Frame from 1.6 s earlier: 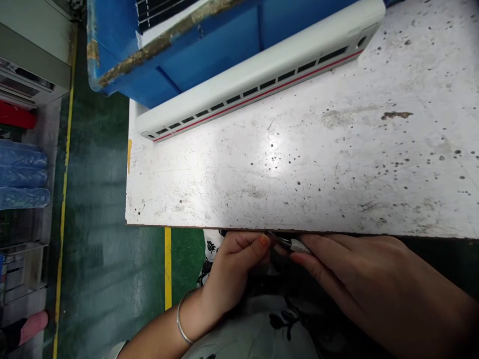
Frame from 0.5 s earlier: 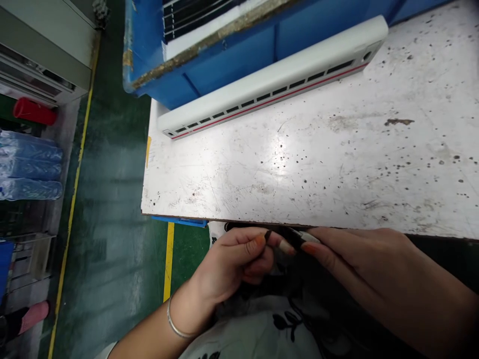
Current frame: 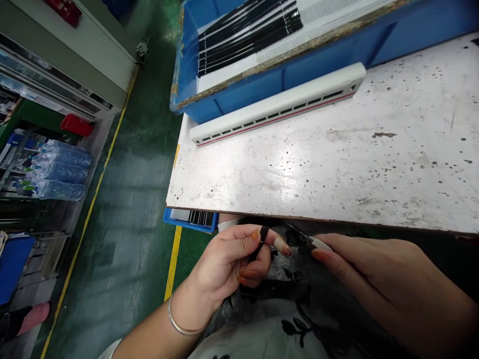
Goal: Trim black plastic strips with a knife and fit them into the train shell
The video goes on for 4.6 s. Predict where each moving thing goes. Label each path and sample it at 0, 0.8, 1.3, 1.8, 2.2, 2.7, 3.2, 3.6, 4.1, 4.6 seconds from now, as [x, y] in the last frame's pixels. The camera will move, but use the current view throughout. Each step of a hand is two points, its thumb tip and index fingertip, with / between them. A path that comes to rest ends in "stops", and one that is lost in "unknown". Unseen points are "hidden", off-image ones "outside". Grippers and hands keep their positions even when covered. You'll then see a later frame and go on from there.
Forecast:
black plastic strip: [256, 249] [248, 238] [255, 228] [257, 226] [268, 229] stops
utility knife: [322, 246] [320, 247] [317, 242] [319, 242] [315, 236] [304, 232] [297, 230] stops
left hand: [263, 232]/[285, 251] [256, 218]/[266, 240] [264, 215]/[277, 223] [268, 216]/[280, 227] [278, 229]/[279, 242] [275, 220]/[283, 239] [272, 221]/[269, 242] [271, 220]/[265, 244] stops
right hand: [315, 252]/[326, 278] [312, 255]/[330, 280] [310, 248]/[325, 270] [313, 246]/[328, 268] [310, 239]/[320, 262] [301, 235]/[308, 252] [295, 230]/[301, 247] [296, 230]/[297, 242] [294, 232]/[296, 241] [297, 234]/[302, 246]

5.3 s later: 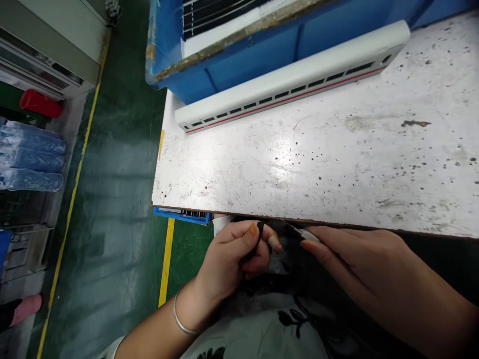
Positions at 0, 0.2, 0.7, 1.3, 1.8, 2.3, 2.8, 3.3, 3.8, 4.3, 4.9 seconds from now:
black plastic strip: [251, 250] [246, 261] [242, 285] [260, 235] [261, 229] [261, 229] [262, 229] [256, 237] [232, 299] [213, 337] outside
utility knife: [311, 237] [310, 248] [312, 275] [297, 236] [293, 233] [291, 233] [291, 233] [292, 234] [320, 305] hidden hidden
left hand: [261, 222]/[276, 249] [255, 229]/[274, 261] [255, 253]/[273, 284] [267, 222]/[275, 243] [269, 221]/[258, 249] [265, 224]/[258, 248] [265, 223]/[258, 248] [264, 227]/[273, 245] [245, 260]/[269, 295] [235, 301]/[269, 314] unknown
right hand: [308, 242]/[317, 263] [305, 253]/[317, 276] [308, 287]/[307, 301] [295, 241]/[308, 257] [287, 238]/[303, 257] [285, 234]/[305, 261] [289, 237]/[301, 256] [287, 236]/[305, 254] [276, 311]/[260, 242] outside/[298, 289] unknown

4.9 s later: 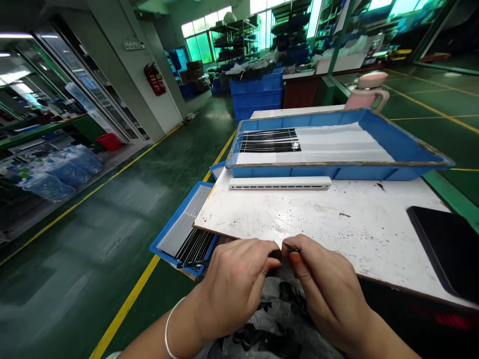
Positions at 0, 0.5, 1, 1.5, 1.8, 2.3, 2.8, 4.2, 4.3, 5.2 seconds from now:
black plastic strip: [243, 257] [244, 253] [241, 251] [243, 251] [244, 251] [241, 249] [243, 248] [236, 195] [241, 189] [254, 184]
utility knife: [298, 252] hidden hidden hidden hidden hidden [317, 248] [353, 221] stops
left hand: [269, 261]/[283, 265] [270, 254]/[275, 265] [268, 251]/[275, 262] [266, 254]/[275, 265] [265, 254]/[273, 268] [268, 250]/[275, 262] [274, 249]/[280, 259] [274, 188]/[282, 172] [266, 184]/[275, 176] [276, 178]/[288, 174]
right hand: [296, 256]/[282, 259] [293, 254]/[277, 250] [287, 252]/[274, 253] [289, 253]/[275, 254] [287, 254]/[275, 256] [302, 255]/[287, 258] [294, 240]/[294, 255] [300, 160]/[298, 175] [312, 152]/[305, 170] [281, 169]/[277, 174]

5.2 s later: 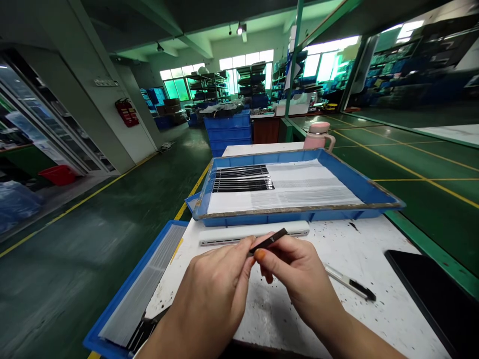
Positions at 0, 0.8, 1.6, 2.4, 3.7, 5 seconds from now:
white train shell with red stripe: [254, 234] [251, 237] [262, 249] [262, 251] [286, 236] [282, 247]
black plastic strip: [221, 274] [300, 252] hidden [259, 254] [275, 247] [269, 259]
left hand: [249, 259]/[264, 249] [215, 248]/[219, 235] [219, 271]/[221, 252] [210, 266]/[212, 252] [222, 279]/[210, 259] [217, 268]/[217, 251]
right hand: [253, 249]/[251, 254] [257, 239]/[252, 243] unknown

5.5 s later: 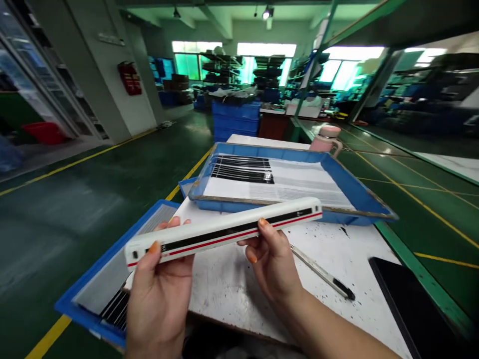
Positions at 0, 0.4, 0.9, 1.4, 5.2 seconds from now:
white train shell with red stripe: [231, 230] [209, 233] [206, 234] [208, 232] [200, 222]
black plastic strip: [236, 230] [213, 233] [211, 233] [210, 230] [204, 221]
left hand: [159, 236]/[161, 226] [131, 240]/[137, 227] [127, 240]/[134, 229] [128, 238]/[135, 232] [99, 249]/[101, 237]
right hand: [259, 216]/[249, 225] [270, 211]/[261, 227] [269, 211]/[258, 233] [267, 209]/[250, 219] [268, 213]/[271, 202]

